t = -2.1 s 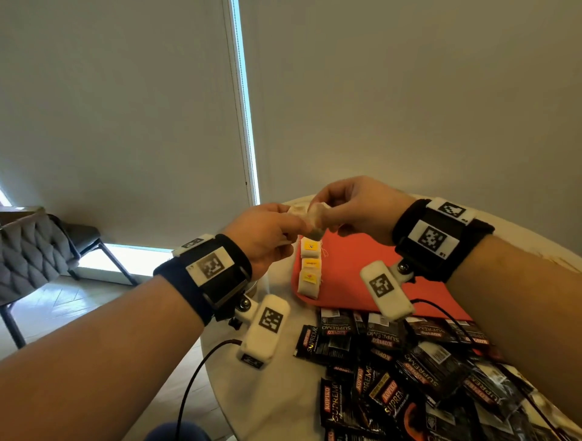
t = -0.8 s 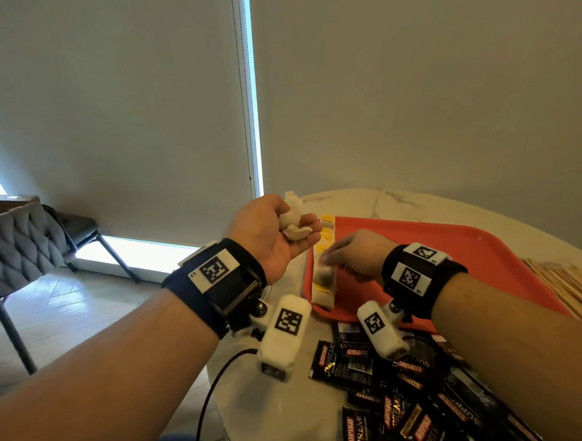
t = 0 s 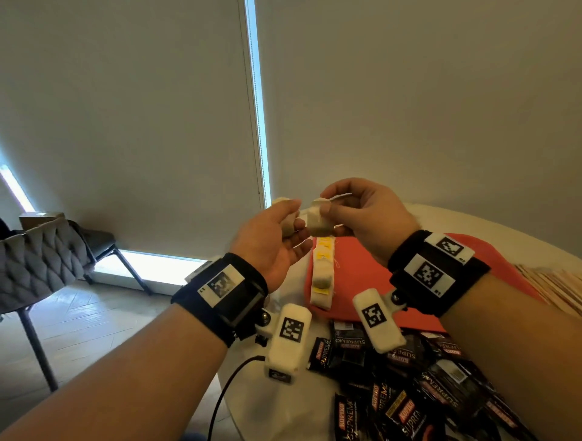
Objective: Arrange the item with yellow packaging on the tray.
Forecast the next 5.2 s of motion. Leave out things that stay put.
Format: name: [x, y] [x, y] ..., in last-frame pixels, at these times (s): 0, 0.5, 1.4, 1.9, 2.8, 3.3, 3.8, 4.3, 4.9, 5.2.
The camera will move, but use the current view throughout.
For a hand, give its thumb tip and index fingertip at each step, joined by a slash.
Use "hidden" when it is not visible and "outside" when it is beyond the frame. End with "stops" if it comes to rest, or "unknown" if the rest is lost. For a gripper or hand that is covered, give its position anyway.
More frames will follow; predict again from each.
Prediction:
white tea bag with yellow tag: [316, 219] [315, 244] [315, 291] [320, 294] stops
white tea bag with yellow tag: [286, 214] [279, 210] [286, 209] [313, 215] [319, 276] stops
left hand: [299, 207]/[298, 211] [288, 226]/[288, 223] [287, 210]/[279, 208] [312, 218]/[314, 212] [329, 215]/[311, 230] [332, 223]/[312, 236] [332, 213]/[312, 231] [327, 205]/[310, 221] [323, 194]/[310, 214] [325, 192]/[312, 214]
right hand: [323, 207]/[323, 198] [319, 247]/[332, 229] [317, 291]/[318, 290] [322, 226]/[325, 226] [321, 284]/[326, 278] [330, 271]/[329, 271] [338, 250]/[331, 257] [351, 229]/[346, 247] [347, 217]/[338, 235] [349, 211]/[342, 231]

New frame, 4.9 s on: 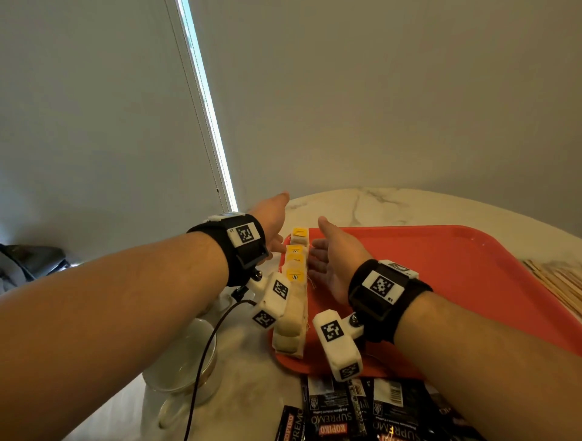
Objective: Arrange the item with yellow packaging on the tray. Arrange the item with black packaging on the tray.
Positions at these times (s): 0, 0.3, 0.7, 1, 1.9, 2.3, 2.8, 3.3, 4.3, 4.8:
left hand: [287, 194]/[275, 218] [289, 190]/[277, 217] [287, 191]/[273, 208] [289, 187]/[276, 205] [287, 200]/[269, 223] [297, 208]/[276, 228] [302, 223]/[277, 240] [302, 235]/[275, 248] [302, 225]/[270, 261] [332, 220]/[306, 231]
right hand: [318, 223]/[310, 244] [321, 214]/[315, 237] [321, 209]/[314, 232] [316, 201]/[309, 226] [319, 223]/[312, 248] [317, 243]/[304, 271] [313, 250]/[303, 279] [315, 265]/[306, 297] [367, 251]/[369, 255] [368, 258]/[368, 264]

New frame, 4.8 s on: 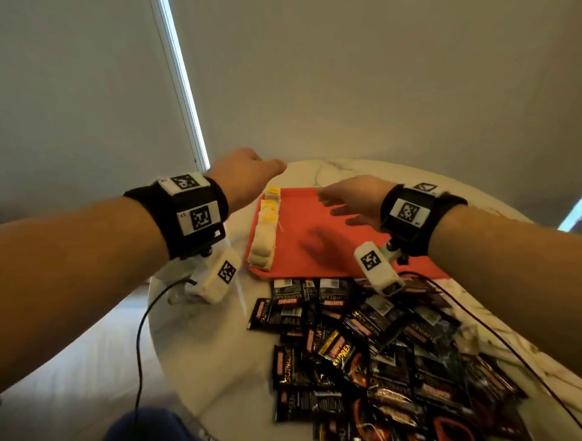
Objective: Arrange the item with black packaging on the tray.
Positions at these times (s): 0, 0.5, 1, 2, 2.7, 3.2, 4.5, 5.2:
handful of black coffee sachets: [309, 305] [314, 302] [304, 303] [290, 303] [277, 311] [270, 315] [264, 277] [309, 209]
pile of black coffee sachets: [391, 368] [391, 368] [391, 368] [391, 368] [391, 368] [391, 368] [391, 368] [376, 356]
left hand: [287, 158]/[271, 172] [301, 376]/[275, 300] [288, 292]/[277, 298] [288, 300]/[269, 301] [263, 298]/[254, 299] [244, 308]/[238, 306] [261, 309]/[251, 290] [320, 385]/[298, 311]
right hand: [316, 191]/[318, 200] [404, 380]/[343, 287] [349, 331]/[311, 300] [323, 341]/[309, 292] [308, 363]/[287, 285] [298, 353]/[272, 301] [271, 299]/[266, 296] [323, 236]/[323, 223]

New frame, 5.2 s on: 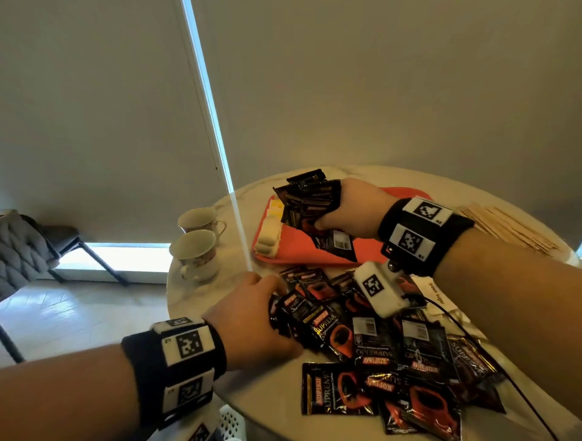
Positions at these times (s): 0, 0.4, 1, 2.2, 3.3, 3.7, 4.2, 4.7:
handful of black coffee sachets: [311, 206] [307, 199] [318, 166] [301, 184] [290, 187] [287, 182] [281, 184] [263, 189]
pile of black coffee sachets: [377, 350] [379, 353] [365, 319] stops
black Kopiko coffee sachet: hidden hidden hidden hidden [316, 148] [309, 170] [308, 177] [307, 189]
left hand: [306, 350]/[292, 289] [337, 393]/[317, 272] [299, 182]/[307, 202] [303, 184]/[319, 171] [302, 182]/[307, 178] [305, 178]/[308, 173] [303, 183]/[301, 177] [278, 184]/[274, 182]
right hand: [316, 223]/[317, 212] [311, 217]/[310, 205] [320, 179]/[312, 162] [304, 220]/[298, 184] [328, 159]/[323, 147] [327, 179]/[307, 170] [320, 187]/[319, 179] [316, 198]/[315, 195]

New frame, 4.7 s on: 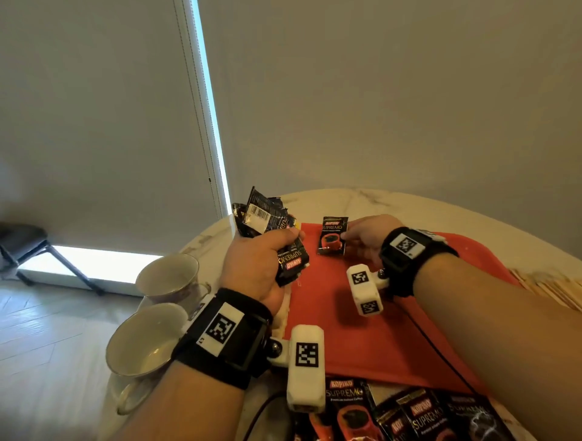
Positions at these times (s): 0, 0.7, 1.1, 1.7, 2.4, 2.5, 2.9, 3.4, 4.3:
handful of black coffee sachets: [271, 233] [271, 234] [274, 236] [275, 236] [274, 238] [274, 238] [285, 241] [281, 236] [269, 225]
black Kopiko coffee sachet: [333, 235] [310, 229] [310, 224] [310, 222] [309, 228] stops
black Kopiko coffee sachet: hidden hidden hidden hidden hidden hidden [279, 223] [301, 215] [306, 210]
left hand: [293, 230]/[287, 223] [297, 234]/[291, 227] [300, 236]/[293, 227] [300, 236]/[292, 227] [300, 239]/[292, 230] [301, 239]/[292, 231] [313, 247]/[306, 238] [316, 223]/[308, 221] [303, 235]/[297, 217]
right hand: [340, 242]/[339, 237] [315, 240]/[322, 239] [313, 246]/[308, 240] [315, 236]/[313, 236] [329, 237]/[327, 240] [330, 236]/[328, 240] [325, 204]/[328, 215] [312, 218]/[309, 201] [308, 210]/[304, 193]

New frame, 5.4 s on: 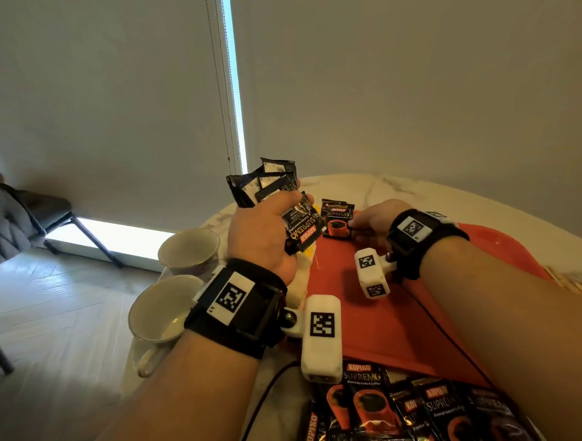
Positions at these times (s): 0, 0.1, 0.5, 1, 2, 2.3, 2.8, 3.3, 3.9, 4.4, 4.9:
handful of black coffee sachets: [275, 195] [276, 197] [279, 197] [284, 199] [289, 197] [278, 194] [274, 194] [274, 194] [277, 197] [289, 201] [280, 196]
black Kopiko coffee sachet: [303, 224] [304, 224] [307, 227] [318, 220] [341, 202] [328, 194] [352, 221] [331, 228] [330, 232] hidden hidden
left hand: [299, 196]/[296, 189] [301, 197]/[297, 192] [304, 201]/[301, 193] [318, 193]/[307, 193] [332, 214]/[322, 190] [315, 207]/[306, 190] [294, 199]/[292, 191] [296, 199]/[295, 192] [300, 201]/[296, 198] [316, 205]/[311, 198] [298, 183]/[297, 187]
right hand: [351, 229]/[352, 225] [349, 229]/[351, 227] [345, 227]/[350, 229] [323, 208]/[330, 213] [353, 182]/[351, 169] [336, 205]/[329, 200] [362, 236]/[359, 232] [344, 238]/[349, 238] [346, 239]/[347, 241] [338, 193]/[340, 199] [322, 221]/[320, 198]

